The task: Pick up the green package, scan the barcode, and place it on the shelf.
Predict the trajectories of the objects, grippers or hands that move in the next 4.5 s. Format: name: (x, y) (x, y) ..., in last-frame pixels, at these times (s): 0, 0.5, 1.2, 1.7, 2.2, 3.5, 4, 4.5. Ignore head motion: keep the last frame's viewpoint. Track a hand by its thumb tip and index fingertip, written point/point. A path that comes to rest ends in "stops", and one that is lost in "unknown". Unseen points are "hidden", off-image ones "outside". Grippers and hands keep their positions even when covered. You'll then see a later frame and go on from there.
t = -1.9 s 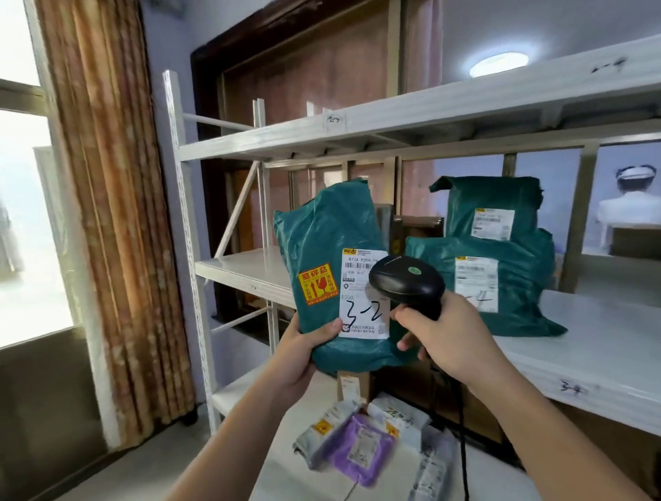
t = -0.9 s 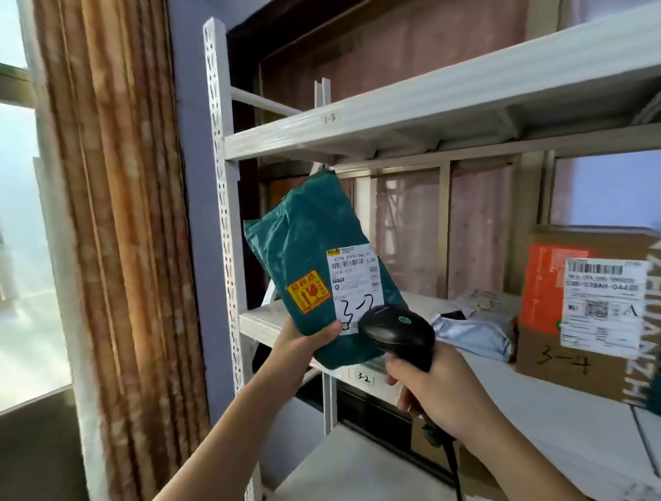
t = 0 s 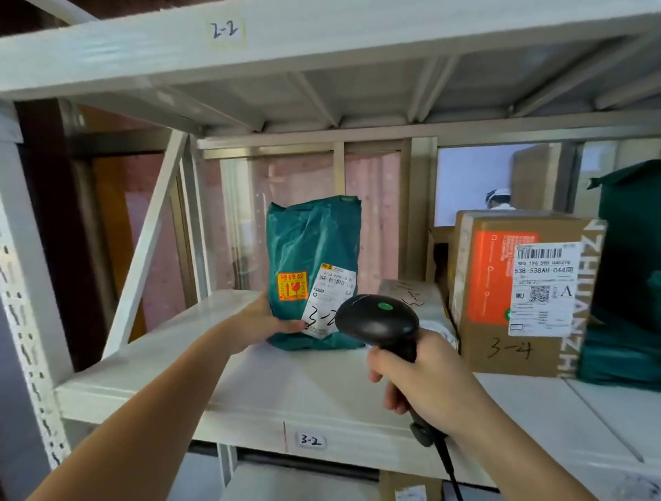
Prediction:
black barcode scanner: (379, 323) (367, 320) (360, 329) (364, 329) (365, 327) outside hidden hidden
green package marked 3-2: (314, 274) (320, 263) (315, 267) (316, 268) (316, 272) (368, 348) hidden hidden
left hand: (302, 332)/(299, 298) (322, 322)/(309, 285) (325, 324)/(316, 284) (324, 320)/(314, 282) (319, 305)/(311, 285) outside unknown
right hand: (375, 357)/(379, 374) (358, 353)/(359, 369) (350, 362)/(349, 378) (355, 362)/(353, 377) (356, 361)/(354, 377) outside unknown

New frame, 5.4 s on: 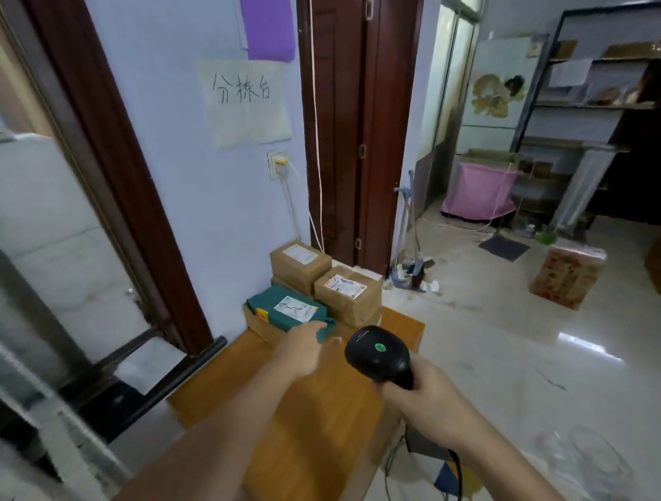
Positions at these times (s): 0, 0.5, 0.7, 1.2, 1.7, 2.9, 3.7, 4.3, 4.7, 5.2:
black barcode scanner: (380, 356) (342, 295) (336, 285) (339, 280) (331, 288) (324, 290) (321, 285) (310, 283) (313, 293) (335, 305)
green package marked 2-4: (289, 310) (289, 310) (289, 309) (290, 316) (284, 329) (289, 335) (283, 320) (296, 318) (303, 330) (315, 341)
left hand: (331, 339)/(324, 320) (315, 309)/(295, 321) (310, 314)/(300, 329) (294, 324)/(295, 329) (294, 335)/(277, 350) (259, 328)/(264, 335) (280, 321)/(274, 327) (286, 305)/(280, 306) (293, 319)/(287, 318) (303, 328)/(290, 332)
right hand: (371, 383)/(371, 370) (342, 311)/(338, 301) (333, 298)/(333, 289) (338, 294)/(341, 292) (331, 302)/(337, 301) (326, 304)/(327, 303) (324, 299)/(329, 298) (315, 299)/(320, 301) (316, 310)/(323, 313) (340, 326)/(349, 330)

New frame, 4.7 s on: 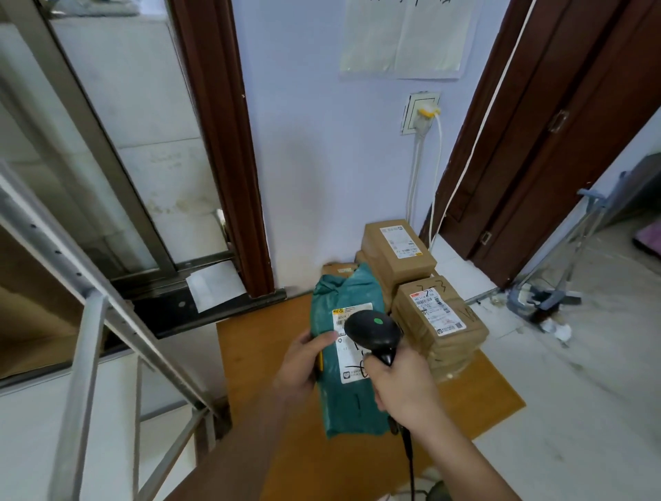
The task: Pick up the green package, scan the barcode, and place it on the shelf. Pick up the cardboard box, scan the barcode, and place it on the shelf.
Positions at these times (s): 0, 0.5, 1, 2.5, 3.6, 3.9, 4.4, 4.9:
black barcode scanner: (374, 333) (390, 383) outside hidden hidden hidden hidden hidden
green package marked 2-4: (350, 353) (353, 392) outside hidden outside outside hidden hidden
left hand: (340, 339)/(338, 328) (338, 374)/(327, 357) outside unknown
right hand: (366, 359)/(373, 370) (383, 419)/(393, 435) outside unknown

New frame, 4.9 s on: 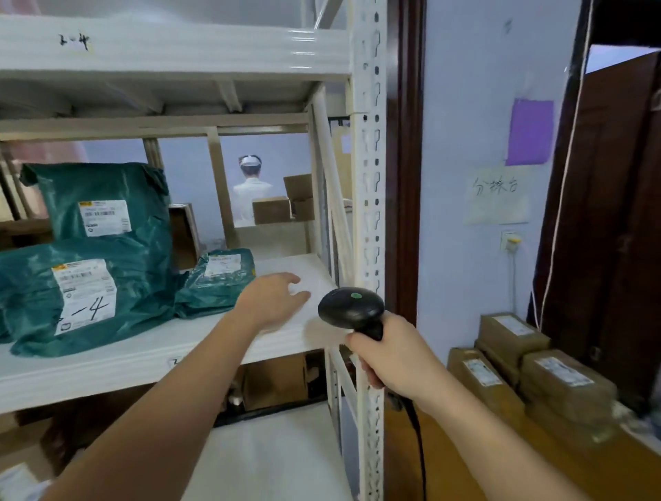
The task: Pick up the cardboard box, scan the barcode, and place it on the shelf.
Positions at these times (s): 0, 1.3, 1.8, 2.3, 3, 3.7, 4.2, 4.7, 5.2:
black barcode scanner: (352, 310) (619, 393) (586, 361) (554, 361) (549, 369) (552, 376) (543, 360) (523, 321) (536, 329)
long cardboard box marked 4-4: (483, 381) (483, 381) (483, 381) (482, 383) (482, 390) (483, 386) (479, 391) (491, 354) (496, 359)
left hand: (310, 292)/(299, 279) (550, 405)/(528, 400) (541, 384)/(522, 382) (500, 388)/(476, 391) (504, 386)/(467, 400) (503, 384)/(480, 397) (502, 393)/(480, 400) (523, 359)/(475, 357) (533, 371)/(478, 361)
right hand: (352, 337)/(351, 343) (617, 415)/(630, 425) (591, 377)/(594, 381) (557, 376)/(566, 380) (546, 380)/(551, 382) (550, 388)/(557, 390) (542, 375)/(553, 378) (522, 334)/(527, 340) (537, 343)/(540, 345)

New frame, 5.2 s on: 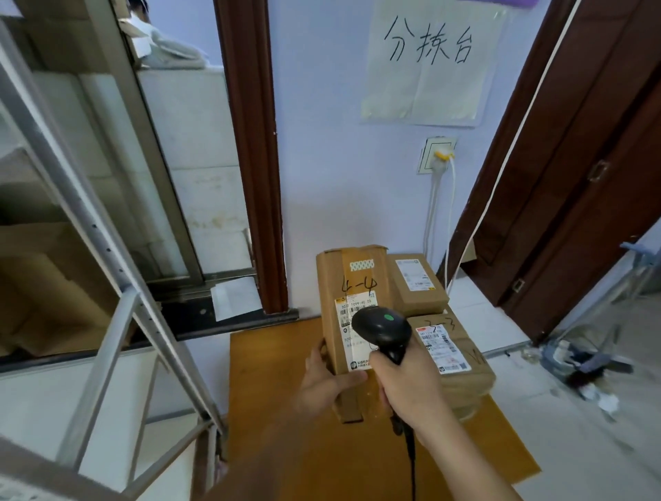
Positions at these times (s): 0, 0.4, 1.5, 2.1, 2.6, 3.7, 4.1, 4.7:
black barcode scanner: (382, 330) (432, 418) hidden hidden hidden hidden hidden hidden
long cardboard box marked 4-4: (357, 331) (380, 387) outside hidden hidden outside outside outside
left hand: (373, 377)/(326, 336) (414, 458)/(340, 387) unknown
right hand: (374, 356)/(376, 360) (420, 458)/(429, 478) unknown

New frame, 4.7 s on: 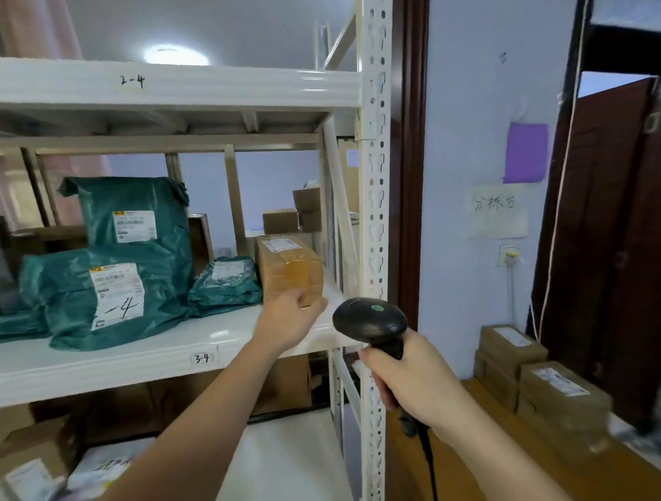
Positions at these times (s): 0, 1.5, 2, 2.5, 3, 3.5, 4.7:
black barcode scanner: (371, 322) outside outside (648, 373) (608, 367) (612, 370) outside
cardboard box marked 3-3: (564, 394) (564, 394) (564, 394) (563, 390) (552, 402) (554, 406) (602, 422)
left hand: (326, 296)/(311, 292) (648, 418)/(618, 405) unknown
right hand: (365, 351)/(371, 364) outside outside (647, 388)/(660, 397) (606, 380)/(614, 381) (609, 381)/(617, 384) outside

